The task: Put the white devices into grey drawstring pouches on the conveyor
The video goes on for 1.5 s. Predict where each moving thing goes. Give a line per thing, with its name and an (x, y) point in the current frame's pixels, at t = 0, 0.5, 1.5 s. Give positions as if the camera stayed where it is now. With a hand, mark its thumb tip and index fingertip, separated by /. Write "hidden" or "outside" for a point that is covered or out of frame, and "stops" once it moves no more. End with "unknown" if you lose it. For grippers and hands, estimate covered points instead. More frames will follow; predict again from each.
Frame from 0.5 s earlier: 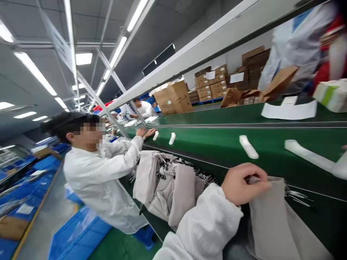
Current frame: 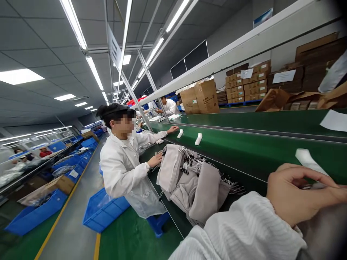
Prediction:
small grey drawstring pouch: (326, 233) outside outside
left hand: outside/(332, 183) (331, 179)/(318, 176) outside

